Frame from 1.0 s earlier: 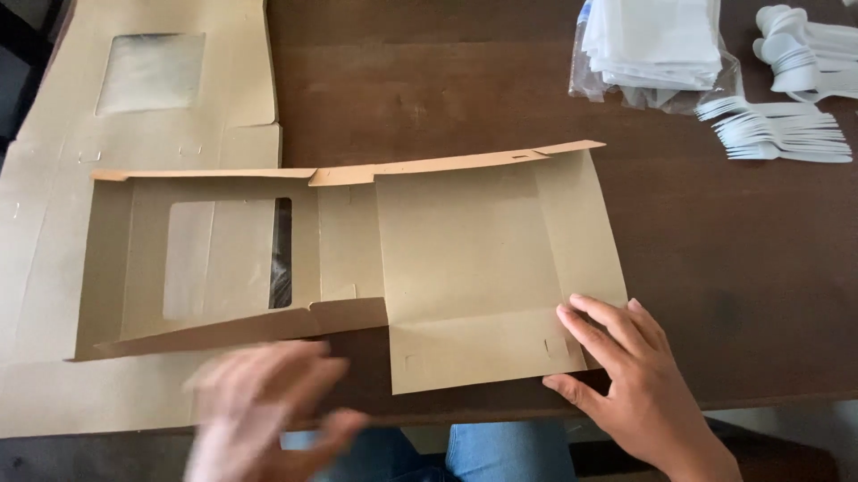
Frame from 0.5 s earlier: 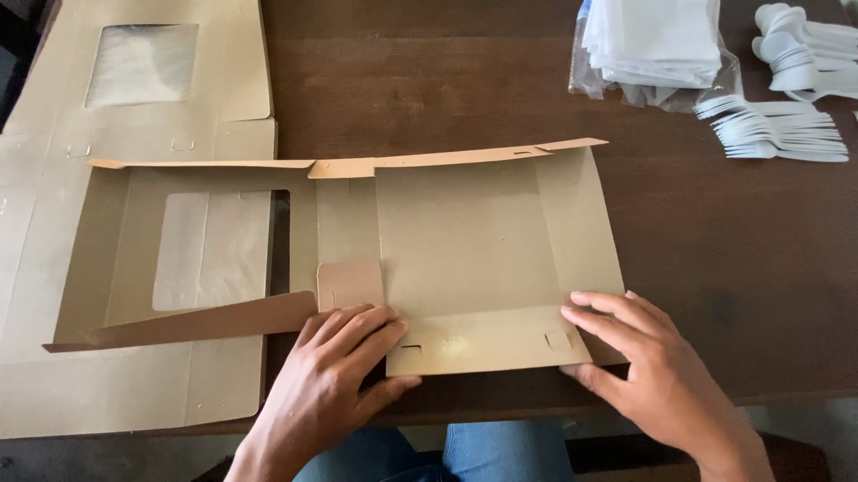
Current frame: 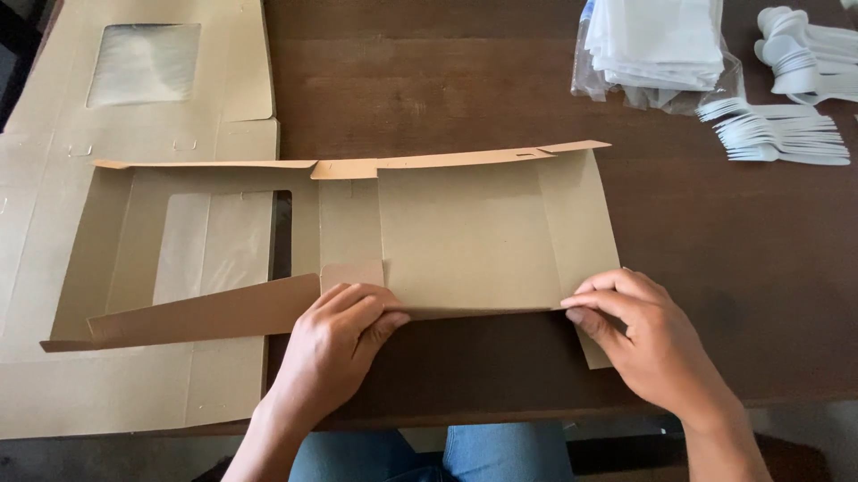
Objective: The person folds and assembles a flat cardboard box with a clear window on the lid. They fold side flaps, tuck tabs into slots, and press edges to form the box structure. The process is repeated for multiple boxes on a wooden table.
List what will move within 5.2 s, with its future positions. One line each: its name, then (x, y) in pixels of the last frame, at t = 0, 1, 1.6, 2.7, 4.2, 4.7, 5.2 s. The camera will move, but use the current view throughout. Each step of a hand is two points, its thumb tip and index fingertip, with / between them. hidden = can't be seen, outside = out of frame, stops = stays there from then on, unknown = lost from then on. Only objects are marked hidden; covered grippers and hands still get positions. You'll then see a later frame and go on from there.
left hand: (401, 315)/(393, 318) (401, 294)/(380, 286) (398, 293)/(410, 279) (411, 287)/(418, 283) (411, 287)/(421, 277) (403, 291)/(427, 284) (498, 364)/(536, 307)
right hand: (574, 317)/(566, 306) (557, 293)/(583, 304) (551, 297)/(569, 276) (520, 315)/(495, 297) (515, 333)/(494, 310) (583, 323)/(553, 304) (594, 298)/(560, 282)

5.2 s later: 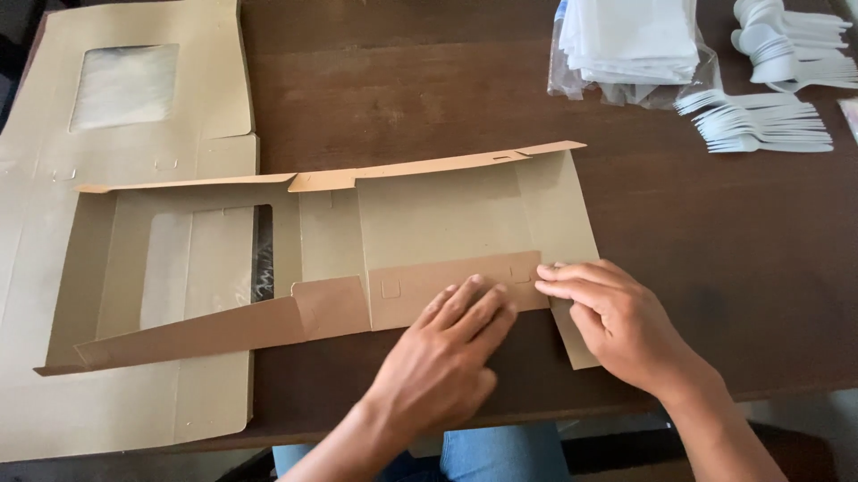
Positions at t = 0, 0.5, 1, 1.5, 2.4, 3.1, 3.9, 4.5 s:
left hand: (479, 368)/(514, 309) (513, 364)/(545, 301) (429, 391)/(450, 317) (364, 396)/(386, 326) (352, 315)/(377, 303) (354, 315)/(375, 304) (358, 327)/(378, 311) (478, 356)/(489, 314)
right hand: (573, 297)/(539, 282) (572, 298)/(538, 280) (569, 297)/(536, 282) (570, 296)/(536, 285) (519, 334)/(498, 308) (375, 355)/(369, 334) (554, 339)/(522, 313) (554, 345)/(531, 316)

